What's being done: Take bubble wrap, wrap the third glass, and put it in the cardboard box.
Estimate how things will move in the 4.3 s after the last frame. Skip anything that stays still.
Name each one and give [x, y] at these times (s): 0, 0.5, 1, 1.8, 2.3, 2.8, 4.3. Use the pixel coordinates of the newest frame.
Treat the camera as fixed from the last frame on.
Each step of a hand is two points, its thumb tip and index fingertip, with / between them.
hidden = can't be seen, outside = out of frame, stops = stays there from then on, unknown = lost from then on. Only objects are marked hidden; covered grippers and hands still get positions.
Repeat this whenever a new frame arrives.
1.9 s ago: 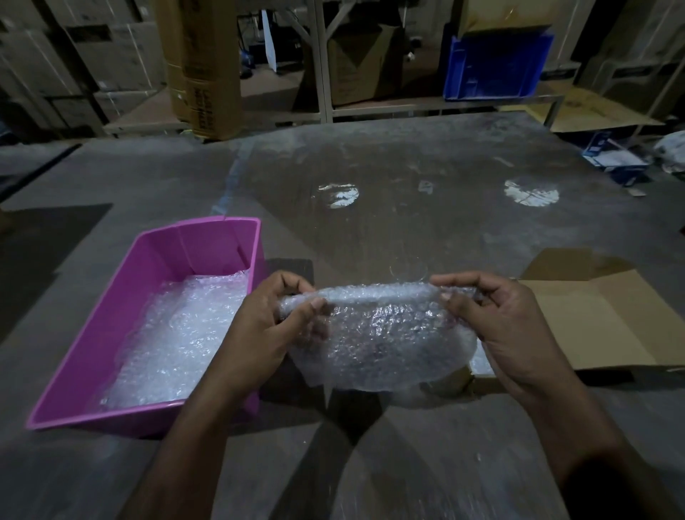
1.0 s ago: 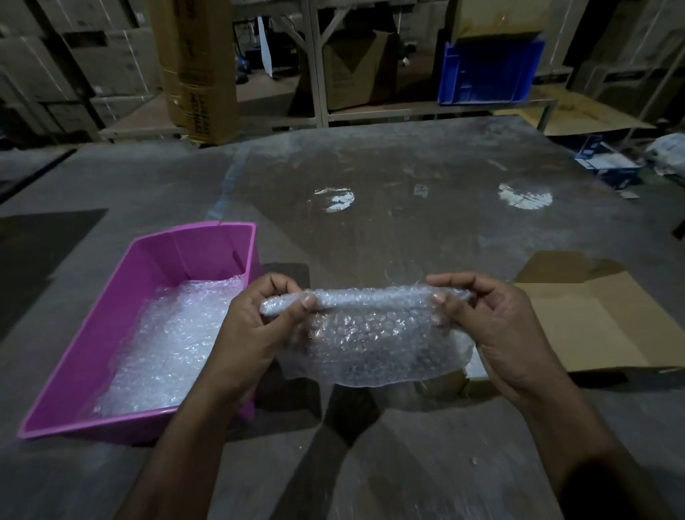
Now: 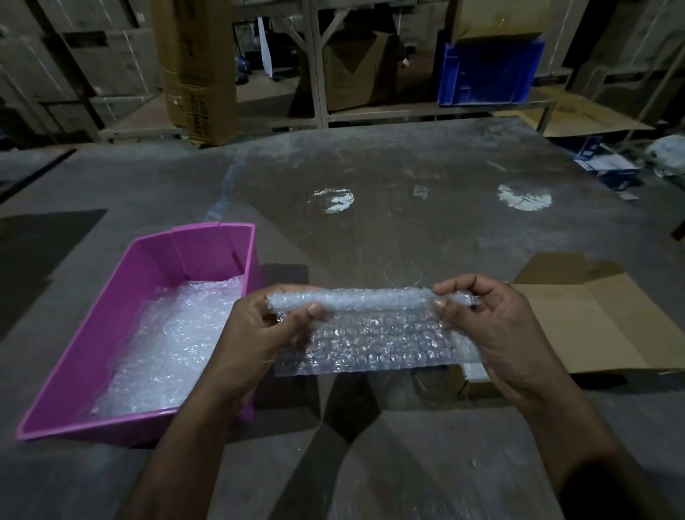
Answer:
small bubble wrap sheet: [372, 324] [377, 321] [369, 309] [388, 320] [410, 321] [382, 323] [429, 297]
left hand: [316, 311]/[321, 299] [324, 325]/[327, 314] [318, 317]/[310, 279] [347, 352]/[346, 294] [387, 364]/[390, 345] [385, 298]/[363, 293] [394, 302]/[408, 299]
right hand: [438, 307]/[438, 294] [439, 298]/[434, 278] [433, 306]/[425, 283] [434, 319]/[438, 296] [441, 307]/[418, 277] [387, 349]/[385, 306] [420, 316]/[426, 284]

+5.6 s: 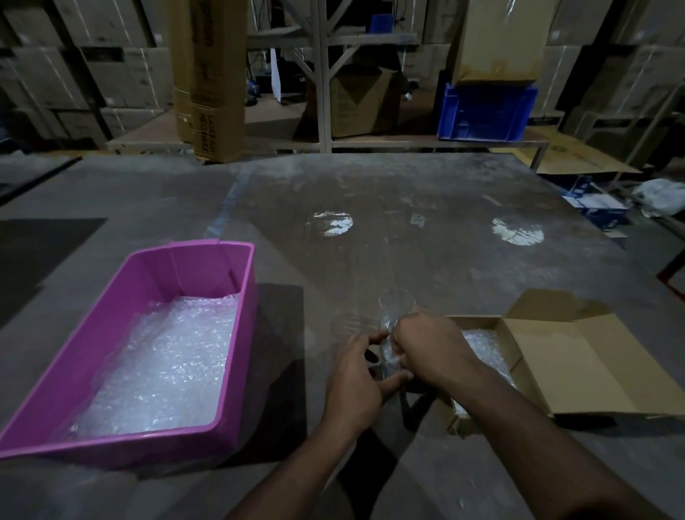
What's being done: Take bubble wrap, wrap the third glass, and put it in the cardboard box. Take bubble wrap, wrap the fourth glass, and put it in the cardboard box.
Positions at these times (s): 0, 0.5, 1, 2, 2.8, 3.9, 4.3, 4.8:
small bubble wrap sheet: [391, 350] [396, 359] [396, 362] stops
long bubble wrap sheet: hidden hidden hidden hidden [165, 345] [148, 375] [116, 343] [238, 283]
left hand: [410, 374]/[389, 332] [411, 374]/[390, 335] [410, 374]/[389, 334] [343, 354]/[335, 331] [148, 398]/[130, 360] [119, 357]/[112, 337] [69, 282]/[78, 293] [186, 311]/[171, 281]
right hand: [403, 352]/[406, 353] [407, 372]/[382, 357] [404, 373]/[396, 376] [365, 324]/[339, 324] [194, 385]/[191, 387] [171, 328]/[171, 341] [138, 368]/[169, 284] [291, 240]/[295, 277]

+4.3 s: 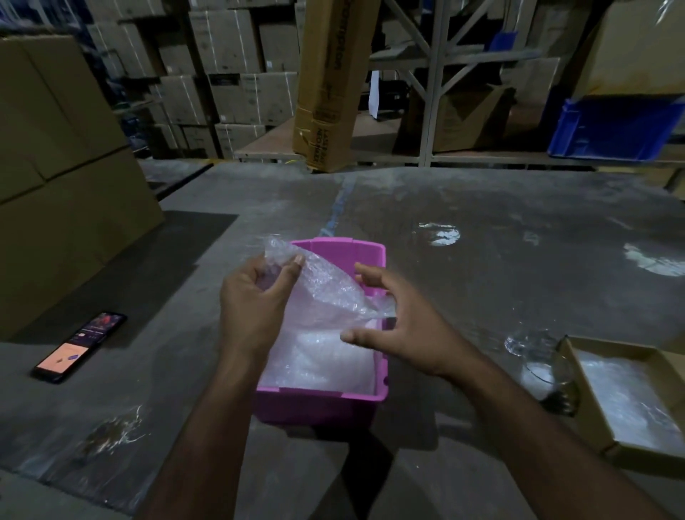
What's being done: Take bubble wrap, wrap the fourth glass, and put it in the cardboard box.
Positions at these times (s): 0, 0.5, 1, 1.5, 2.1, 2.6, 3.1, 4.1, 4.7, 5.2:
long bubble wrap sheet: [319, 311] [419, 274] [472, 328] [501, 378] [490, 394] [491, 377] [501, 381] [516, 380] [518, 382] [521, 372]
left hand: [300, 257]/[301, 267] [385, 292]/[360, 266] [421, 289]/[422, 302] [487, 371]/[465, 311] [464, 320]/[468, 319] [482, 294]/[468, 252] [495, 316]/[486, 301] [488, 302]/[486, 308] [499, 322]/[492, 297] [478, 304]/[469, 252]
right hand: [344, 333]/[355, 269] [479, 239]/[474, 274] [531, 327]/[562, 281] [543, 387]/[535, 350] [581, 328]/[564, 317] [562, 330]/[563, 300] [565, 321]/[555, 324] [597, 317]/[578, 319] [569, 341]/[563, 326] [596, 311]/[596, 288]

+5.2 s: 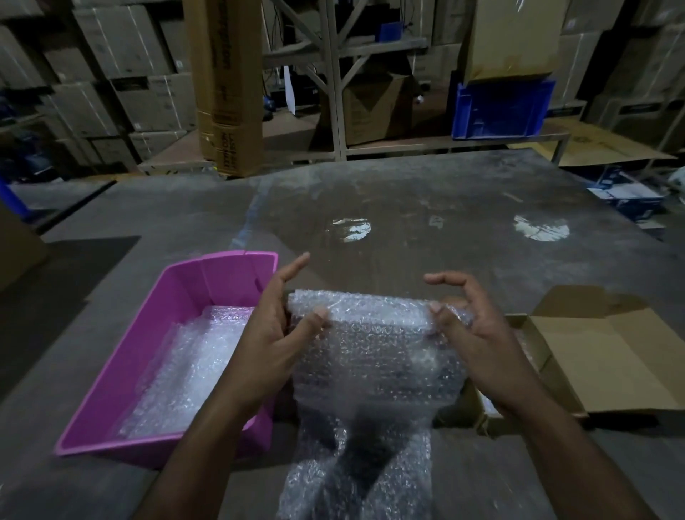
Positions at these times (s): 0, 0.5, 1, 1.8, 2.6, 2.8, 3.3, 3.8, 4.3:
long bubble wrap sheet: [371, 375] [371, 379] [371, 373] [378, 366] [382, 358] [379, 357] [372, 344] [374, 355] [372, 341]
left hand: [326, 313]/[314, 260] [345, 340]/[338, 305] [316, 302]/[329, 278] [321, 308]/[319, 270] [325, 307]/[327, 273] [313, 306]/[339, 293] [331, 319]/[337, 321] [316, 312]/[341, 299] [335, 324]/[332, 322]
right hand: [433, 302]/[428, 281] [408, 333]/[410, 310] [431, 312]/[416, 303] [426, 308]/[414, 286] [430, 312]/[411, 291] [408, 343]/[399, 308] [416, 324]/[408, 323] [428, 312]/[411, 298] [420, 317]/[406, 305]

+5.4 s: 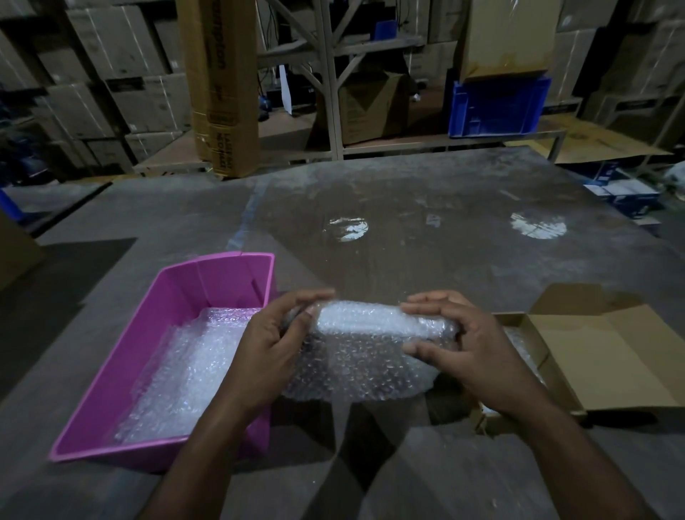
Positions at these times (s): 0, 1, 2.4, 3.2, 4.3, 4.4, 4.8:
long bubble wrap sheet: [366, 341] [363, 323] [338, 325] [350, 315] [399, 321] [404, 318] [448, 279]
left hand: [315, 308]/[330, 287] [342, 343]/[331, 309] [331, 321]/[335, 313] [349, 326]/[354, 306] [399, 334]/[404, 321] [399, 330]/[397, 311] [392, 298]/[389, 284]
right hand: [405, 346]/[401, 314] [414, 333]/[410, 326] [396, 371]/[357, 349] [362, 369]/[354, 326] [411, 332]/[420, 317] [414, 340]/[432, 327] [453, 282]/[448, 259]

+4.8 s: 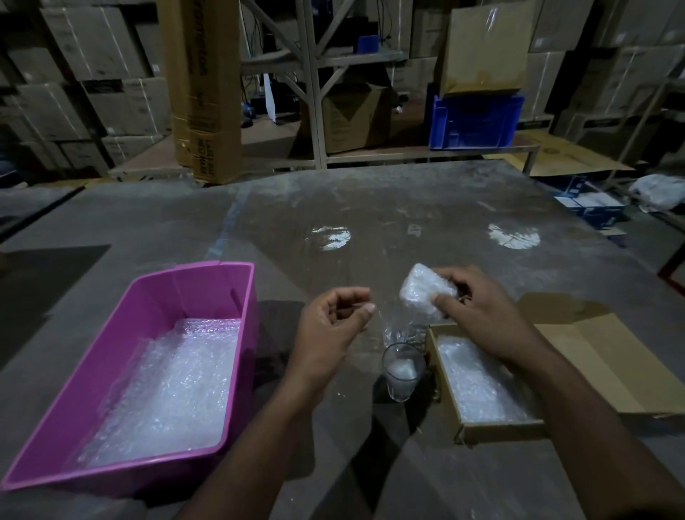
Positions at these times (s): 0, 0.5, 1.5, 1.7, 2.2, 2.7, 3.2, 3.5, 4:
long bubble wrap sheet: [426, 291] [400, 293] [399, 292] [405, 308] [392, 319] [395, 322] stops
left hand: [371, 309]/[368, 295] [394, 296]/[393, 279] [390, 310]/[373, 286] [395, 324]/[372, 288] [405, 334]/[384, 304] [402, 333]/[383, 304] [403, 332]/[386, 303] [402, 333]/[387, 303] [401, 334]/[380, 299]
right hand: [431, 293]/[426, 271] [396, 316]/[394, 257] [408, 295]/[408, 275] [409, 302]/[398, 280] [400, 319]/[387, 308] [402, 313]/[386, 313] [408, 337]/[392, 331] [404, 330]/[400, 335] [426, 303]/[396, 301]

